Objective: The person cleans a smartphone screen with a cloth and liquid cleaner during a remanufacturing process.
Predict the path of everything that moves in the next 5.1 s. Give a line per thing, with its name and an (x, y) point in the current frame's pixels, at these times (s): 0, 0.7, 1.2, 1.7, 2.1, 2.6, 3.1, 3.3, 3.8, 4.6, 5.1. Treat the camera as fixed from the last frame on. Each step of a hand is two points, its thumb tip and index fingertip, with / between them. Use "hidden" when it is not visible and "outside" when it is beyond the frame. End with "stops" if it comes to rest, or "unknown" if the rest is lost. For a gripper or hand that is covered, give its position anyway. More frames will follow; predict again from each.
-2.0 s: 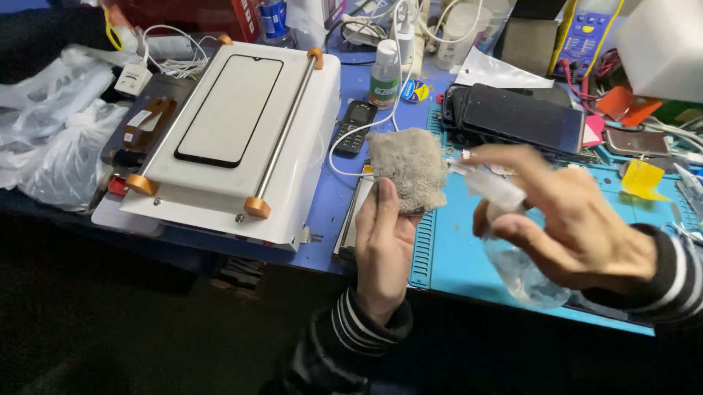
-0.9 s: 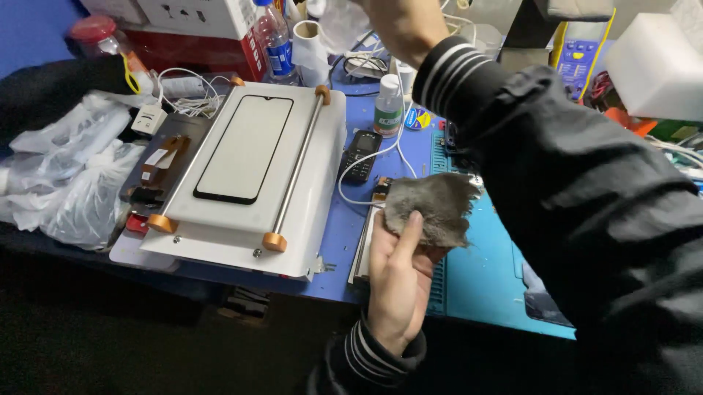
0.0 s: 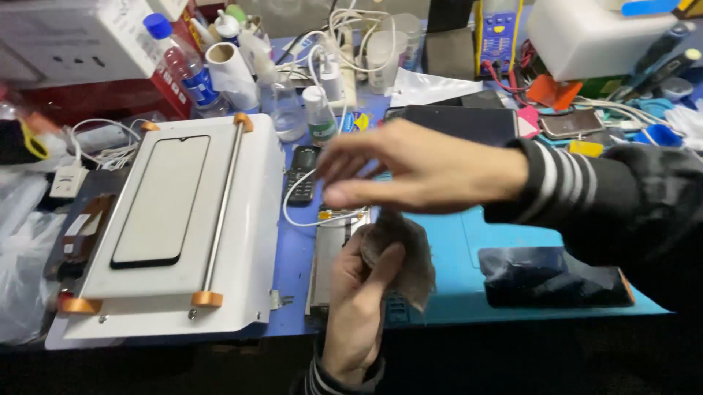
grey cleaning cloth: (402, 255) (506, 284) (493, 297) (516, 284) (531, 323) (575, 314) (572, 300) (603, 260) (563, 280) (503, 284) (512, 281)
black phone display panel with orange edge: (555, 278) (555, 278) (555, 278) (555, 278) (555, 278) (555, 278) (555, 278) (555, 278) (532, 285) stops
left hand: (390, 247)/(394, 228) (491, 282)/(471, 248) (465, 278)/(446, 261) (514, 292)/(506, 276) (496, 327)/(501, 314) (531, 313)/(526, 299) (548, 341)/(543, 326) (572, 355)/(576, 326) (556, 343)/(566, 308) (565, 358)/(574, 330) (554, 349)/(557, 314)
right hand: (332, 198)/(318, 175) (506, 303)/(506, 292) (502, 297)/(517, 311) (534, 281)/(512, 279) (530, 329)/(529, 301) (557, 327)/(557, 309) (555, 317)/(566, 296) (591, 277)/(597, 262) (596, 306)/(566, 273) (563, 307)/(515, 275) (557, 312)/(507, 281)

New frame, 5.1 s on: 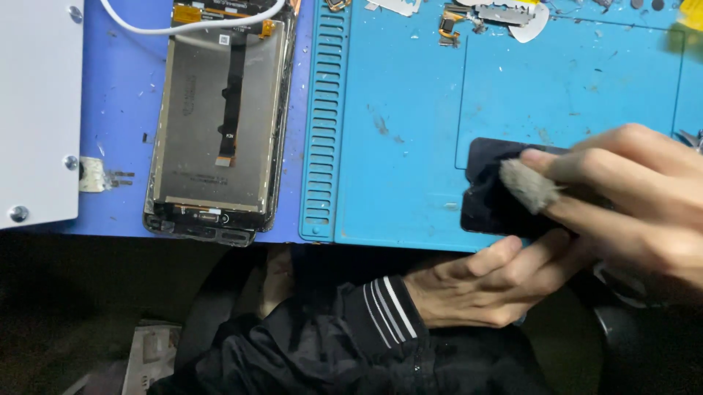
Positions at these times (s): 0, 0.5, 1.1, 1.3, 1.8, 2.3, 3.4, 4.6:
grey cleaning cloth: (528, 185) (527, 203) (488, 202) (512, 200) (511, 205) (503, 204) (485, 220) (510, 206)
black phone display panel with orange edge: (549, 192) (539, 185) (524, 179) (535, 176) (537, 175) (543, 174) (546, 180) (557, 180)
left hand: (536, 277)/(565, 241) (527, 275)/(566, 249) (530, 273)/(563, 248) (529, 274)/(563, 253) (528, 274)/(562, 250) (528, 278)/(560, 251) (525, 274)/(559, 252) (520, 286)/(551, 272)
right hand: (570, 242)/(522, 187) (567, 243)/(515, 193) (563, 246)/(510, 194) (561, 249)/(501, 194) (556, 258)/(497, 200) (555, 249)/(506, 205) (576, 254)/(516, 205) (572, 259)/(523, 215)

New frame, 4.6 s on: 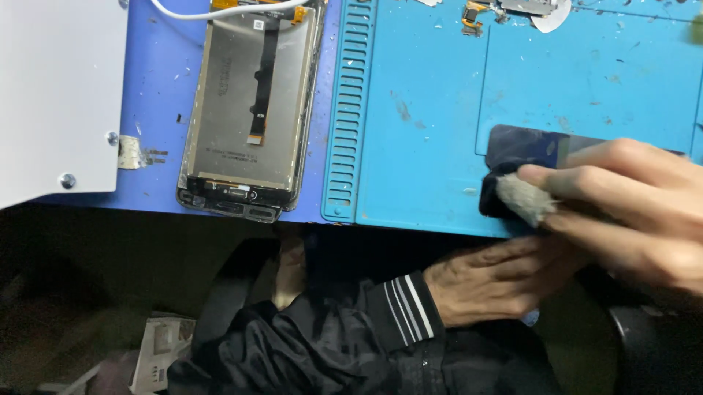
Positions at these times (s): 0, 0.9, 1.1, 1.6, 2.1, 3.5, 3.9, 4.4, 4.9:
grey cleaning cloth: (525, 199) (495, 226) (505, 227) (512, 230) (509, 226) (499, 225) (493, 222) (537, 232) (529, 233)
left hand: (532, 280)/(564, 266) (524, 286)/(562, 285) (535, 285)/(560, 274) (529, 289)/(554, 274) (533, 294)/(557, 273) (537, 289)/(550, 268) (534, 289)/(552, 269) (525, 292)/(558, 270) (530, 293)/(559, 271)
right hand: (587, 253)/(538, 207) (573, 263)/(519, 218) (576, 267)/(518, 222) (570, 271)/(518, 224) (562, 274)/(514, 218) (567, 281)/(516, 218) (558, 278)/(508, 218) (584, 276)/(544, 219) (585, 269)/(538, 225)

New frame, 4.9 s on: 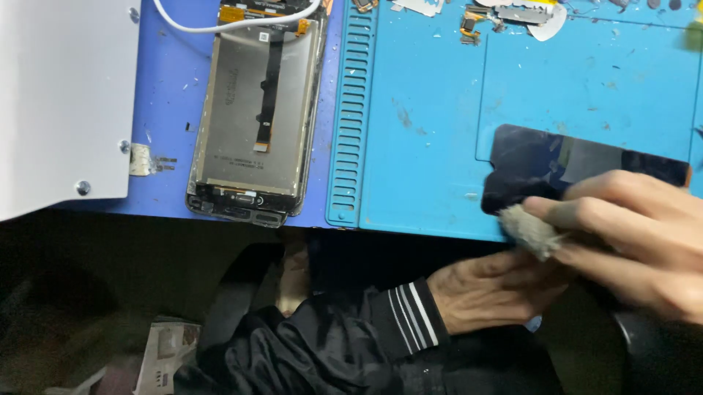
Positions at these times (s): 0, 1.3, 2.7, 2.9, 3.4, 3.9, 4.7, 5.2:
grey cleaning cloth: (529, 232) (598, 233) (558, 218) (533, 219) (565, 218) (576, 238) (564, 239) (521, 237)
black phone display panel with orange edge: (582, 178) (627, 190) (625, 188) (622, 187) (622, 187) (617, 192) (613, 189) (620, 184)
left hand: (533, 294)/(562, 271) (556, 255)/(586, 116) (540, 255)/(578, 119) (536, 255)/(576, 122) (546, 256)/(577, 120) (539, 252)/(563, 132) (532, 251)/(564, 135) (536, 246)/(566, 132)
right hand: (586, 266)/(538, 223) (632, 283)/(606, 236) (616, 262)/(587, 222) (604, 263)/(576, 223) (629, 275)/(594, 229) (610, 279)/(580, 240) (616, 283)/(573, 240) (593, 283)/(554, 235)

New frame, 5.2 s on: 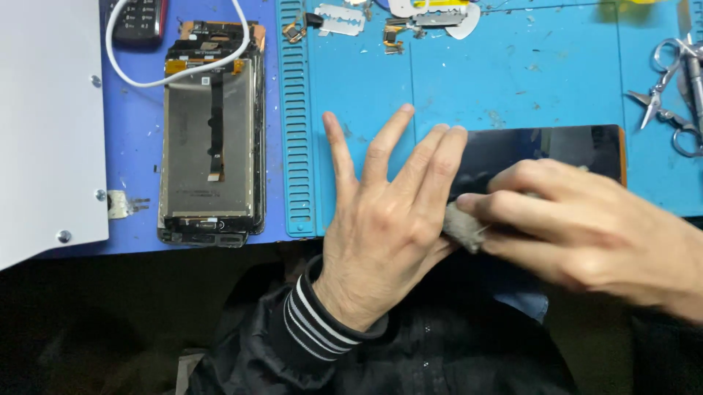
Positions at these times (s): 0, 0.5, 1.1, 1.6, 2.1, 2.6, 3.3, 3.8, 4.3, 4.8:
grey cleaning cloth: (465, 226) (683, 180) (695, 148) outside outside outside outside (678, 142) (693, 144) (687, 151)
black phone display panel with orange edge: (523, 162) (552, 163) (590, 170) (673, 173) (495, 132) (504, 182) (561, 179) (547, 139) (560, 144) (545, 150)
left hand: (472, 232)/(458, 124) (512, 250)/(479, 105) (587, 222)/(610, 70) (647, 179)/(638, 152) (480, 139)/(431, 47) (469, 208)/(425, 126) (520, 218)/(568, 75) (534, 196)/(558, 35) (516, 179)/(573, 24) (493, 204)/(544, 54)
right hand: (538, 261)/(491, 219) (671, 205)/(653, 175) (687, 171)/(685, 142) outside outside outside (700, 143)/(690, 135) (675, 149)/(662, 150) (684, 147)/(679, 142) (677, 162)/(674, 148)

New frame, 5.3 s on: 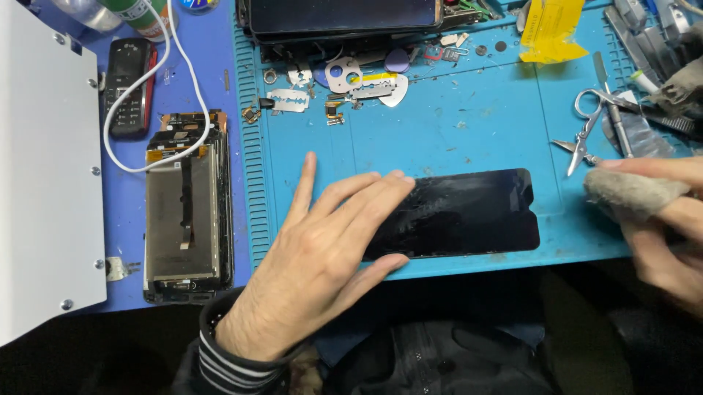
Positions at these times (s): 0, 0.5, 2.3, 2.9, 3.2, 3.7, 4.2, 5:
grey cleaning cloth: (632, 193) (524, 222) (554, 195) (574, 197) (574, 190) (556, 199) (573, 189) (598, 165)
black phone display panel with orange edge: (448, 215) (439, 218) (446, 221) (457, 212) (466, 222) (501, 215) (487, 211) (453, 219)
left hand: (402, 265)/(408, 176) (478, 293)/(494, 258) (464, 282)/(472, 273) (416, 265)/(374, 171) (418, 265)/(404, 207) (496, 237)/(469, 207) (492, 203)/(503, 121) (446, 273)/(435, 182)
right hand: (614, 207)/(600, 189) (572, 262)/(532, 220) (578, 212)/(578, 200) (547, 221)/(582, 208) (552, 212)/(578, 203) (535, 228)/(561, 213) (550, 209)/(589, 204) (583, 189)/(594, 160)

